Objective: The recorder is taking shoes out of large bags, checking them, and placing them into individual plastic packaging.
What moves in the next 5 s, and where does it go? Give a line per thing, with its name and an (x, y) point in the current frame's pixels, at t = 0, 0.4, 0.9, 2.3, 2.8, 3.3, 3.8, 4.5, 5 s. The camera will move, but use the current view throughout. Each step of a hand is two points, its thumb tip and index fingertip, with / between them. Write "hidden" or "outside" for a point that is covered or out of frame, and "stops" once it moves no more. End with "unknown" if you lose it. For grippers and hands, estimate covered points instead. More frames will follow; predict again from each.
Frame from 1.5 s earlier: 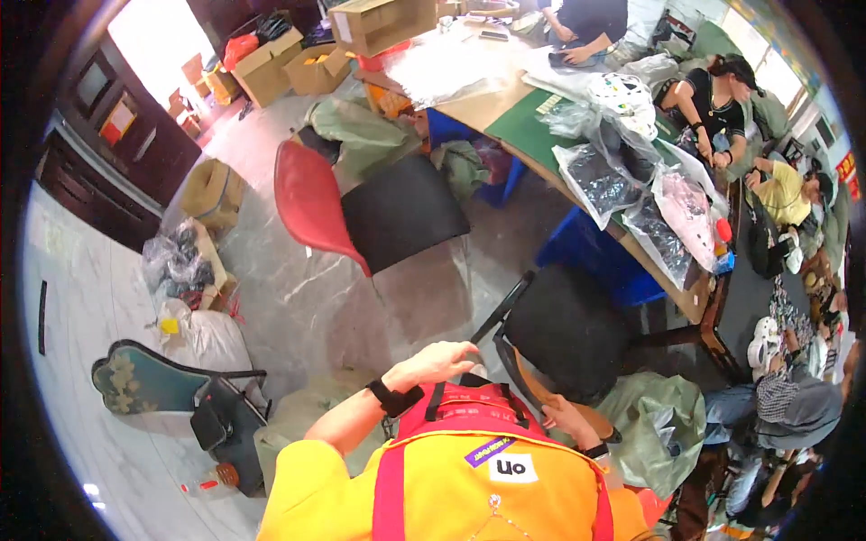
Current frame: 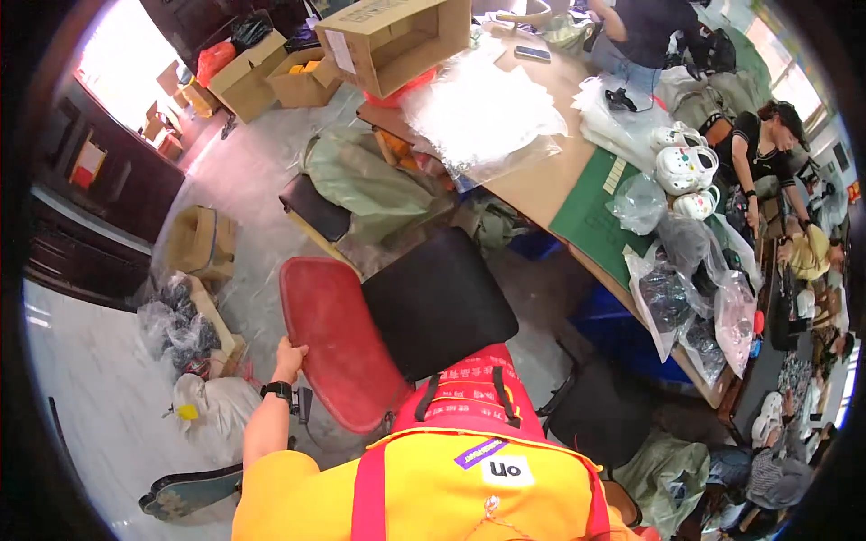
red-backed chair with black seat: (392, 322) (375, 312) (378, 296) (442, 237) (442, 237) (442, 237) hidden hidden hidden
green woven sack: (368, 187) (368, 187) (368, 187) (374, 175) (590, 271) (683, 419) (718, 431) (714, 448) (711, 479)
left hand: (304, 347)/(297, 335) (294, 339)/(288, 331) (287, 299)/(275, 285) (407, 233)/(403, 231) (584, 335)/(606, 334) (657, 345)/(648, 355) (766, 413)/(771, 417) (708, 443)/(717, 445) (692, 414)/(694, 436)
right hand: (562, 501)/(567, 492) (585, 472)/(590, 466) (562, 330)/(562, 325) (538, 319)/(537, 322) (608, 349)/(610, 330) (665, 499)/(676, 489) (663, 492)/(665, 491) (697, 495)/(700, 476) outside

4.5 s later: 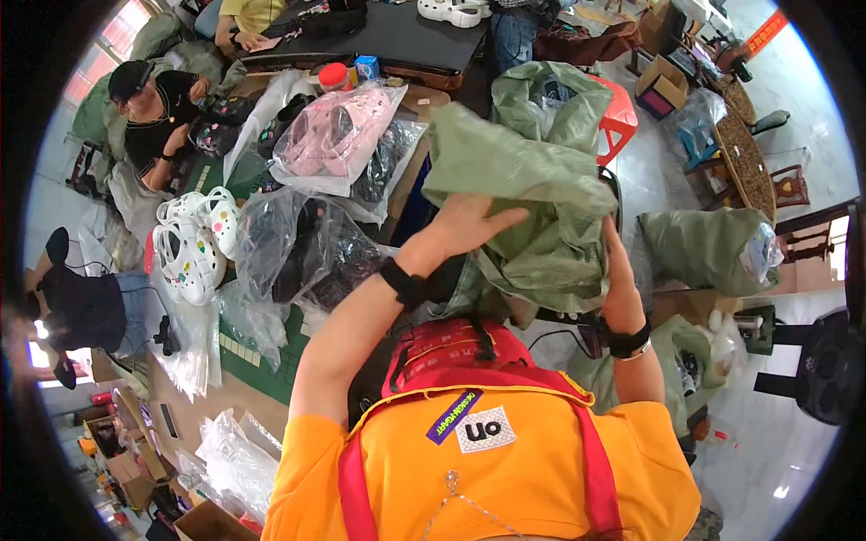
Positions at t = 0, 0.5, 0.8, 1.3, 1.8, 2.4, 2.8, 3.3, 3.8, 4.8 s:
green woven sack: (530, 216) (577, 183) (616, 119) (578, 199) (536, 209) (516, 169) (475, 183) (474, 180) (502, 140) (490, 225)
dark clogs in crumpled plastic bag: (287, 246) (287, 246) (287, 246) (287, 246) (287, 246) (287, 246) (283, 246) (233, 245) (335, 147) (492, 256)
left hand: (521, 217)/(520, 181) (472, 206)/(502, 186) (453, 91)/(487, 58) (519, 287)/(521, 282) (584, 268)/(574, 250) (395, 197)/(375, 164) (323, 279)/(303, 241) (203, 239)/(206, 244) (244, 131)/(253, 122) (486, 313)/(476, 304)
right hand: (605, 213)/(571, 206) (725, 193)/(715, 167) (815, 183)/(820, 162) (723, 205)/(709, 199) (628, 248)/(628, 222) (609, 190)/(602, 192) (555, 187)/(551, 188) (544, 189)/(538, 185) (534, 198)/(527, 169) (582, 230)/(611, 222)

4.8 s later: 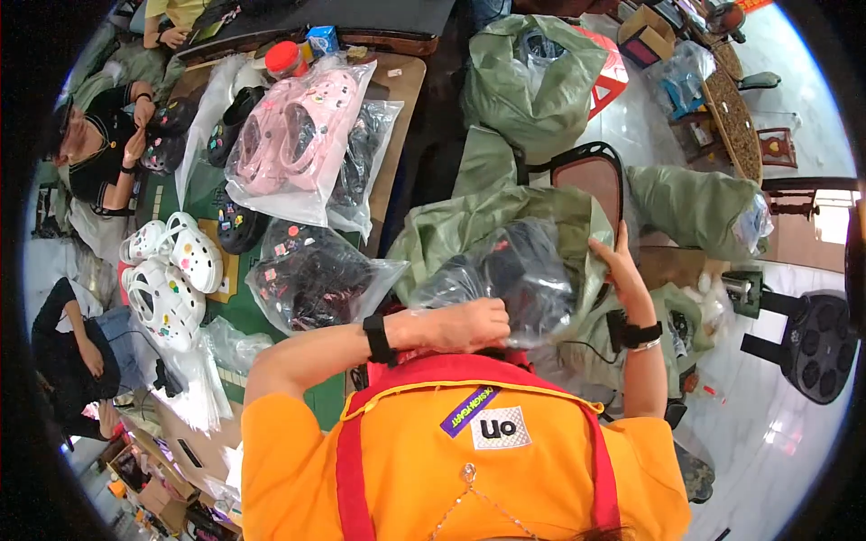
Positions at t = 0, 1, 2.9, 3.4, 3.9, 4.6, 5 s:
green woven sack: (494, 237) (563, 213) (561, 215) (569, 200) (541, 198) (597, 242) (534, 214)
dark clogs in crumpled plastic bag: (503, 284) (472, 210) hidden hidden hidden hidden hidden
pink clogs in plastic bag: (298, 135) (298, 135) (490, 264) (503, 190) (511, 194) (530, 207) hidden
left hand: (502, 348)/(490, 339) (500, 217)/(507, 212) (463, 259)/(472, 243) (538, 235)/(549, 226) (430, 232)/(385, 219) (438, 280)/(463, 237) (373, 265)/(373, 223)
right hand: (595, 239)/(621, 220) (693, 267)/(709, 242) (612, 255)/(600, 212) (630, 253)/(637, 252) (657, 217)/(658, 225) (719, 236)/(721, 242) (668, 266)/(677, 257)

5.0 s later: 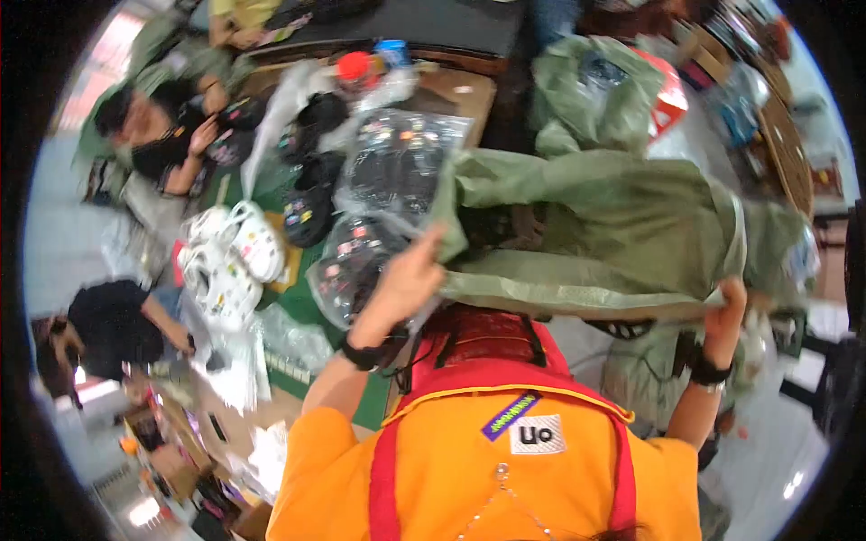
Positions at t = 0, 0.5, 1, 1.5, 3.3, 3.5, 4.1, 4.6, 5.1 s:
green woven sack: (589, 233) (563, 235) (559, 240) (550, 233) (611, 243) (592, 243) (574, 237) (556, 251) (583, 248)
black charm clogs in plastic bag: (355, 268) (362, 284) (370, 280) (366, 277) (562, 228) (574, 215) hidden hidden hidden
black charm clogs in flat plastic bag: (399, 162) (399, 162) (399, 162) (399, 162) (399, 162) (399, 162) (389, 154) (365, 178) (381, 190)
left hand: (434, 271)/(436, 232) (360, 308)/(316, 293) (379, 313)/(357, 315) (375, 313)/(371, 304) (527, 246)/(521, 231) (510, 236)/(512, 228) (389, 179)/(381, 210) (371, 213)/(366, 209) (329, 219)/(333, 224)
right hand: (713, 291)/(722, 282) (680, 263)/(673, 260) (675, 265)/(670, 265) (664, 255)/(655, 253) (671, 314)/(676, 292) (681, 291)/(676, 274) (685, 279)/(681, 275) (674, 280)/(669, 271) (674, 282)/(671, 250)

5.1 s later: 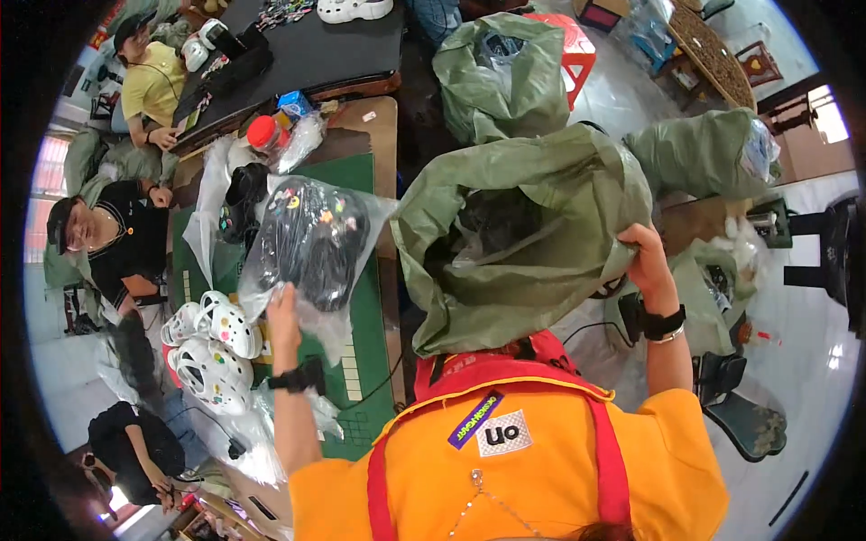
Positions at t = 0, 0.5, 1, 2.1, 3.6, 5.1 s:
green woven sack: (521, 233) (524, 199) (540, 229) (580, 196) (533, 232) (550, 211)
black charm clogs in flat plastic bag: (314, 246) (469, 282) (484, 232) (510, 205) hidden hidden
left hand: (284, 285)/(290, 287) (397, 278)/(404, 286) (527, 206)/(526, 202) (396, 292)/(402, 218) (408, 238)/(417, 240) (342, 112)/(382, 92)
right hand: (625, 232)/(612, 202) (626, 255)/(604, 207) (651, 259)/(626, 205) (714, 278)/(727, 248) (664, 206)/(681, 178) (678, 321)/(662, 303)

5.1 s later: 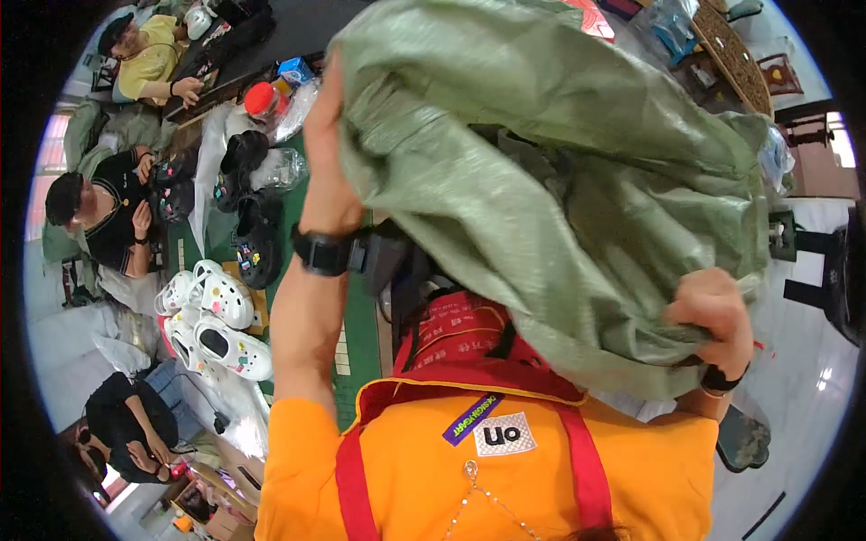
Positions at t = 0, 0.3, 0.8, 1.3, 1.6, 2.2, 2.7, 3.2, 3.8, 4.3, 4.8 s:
green woven sack: (555, 196) (509, 229) (499, 245) (500, 184) (484, 181) (451, 214) (422, 252) (423, 274) (347, 392) (294, 488) (294, 488)
pink clogs in plastic bag: hidden hidden hidden (487, 188) (448, 180) hidden hidden hidden hidden hidden hidden
empty clear plastic bag: (287, 376) (287, 376) (287, 376) (287, 376) (287, 376) (287, 376) (287, 376) (287, 376) (299, 389) (309, 448) (271, 439)
left hand: (329, 75)/(376, 54) (386, 186)/(398, 181) (409, 246)/(426, 237) (341, 215)/(381, 184) (359, 164)/(388, 153) (391, 184)/(386, 188) (380, 212)/(353, 204) (352, 293)/(343, 286) (330, 377)/(312, 368) (344, 433)/(323, 422) (310, 452)/(296, 444)
right hand: (681, 331)/(667, 309) (566, 319)/(565, 313) (483, 254)/(483, 250) (577, 135)/(572, 114) (533, 193)/(519, 175) (511, 170)/(506, 159) (499, 161)/(492, 166) (487, 123)/(470, 122) (436, 271)/(430, 245) (338, 421)/(325, 386) (331, 385)/(307, 384)

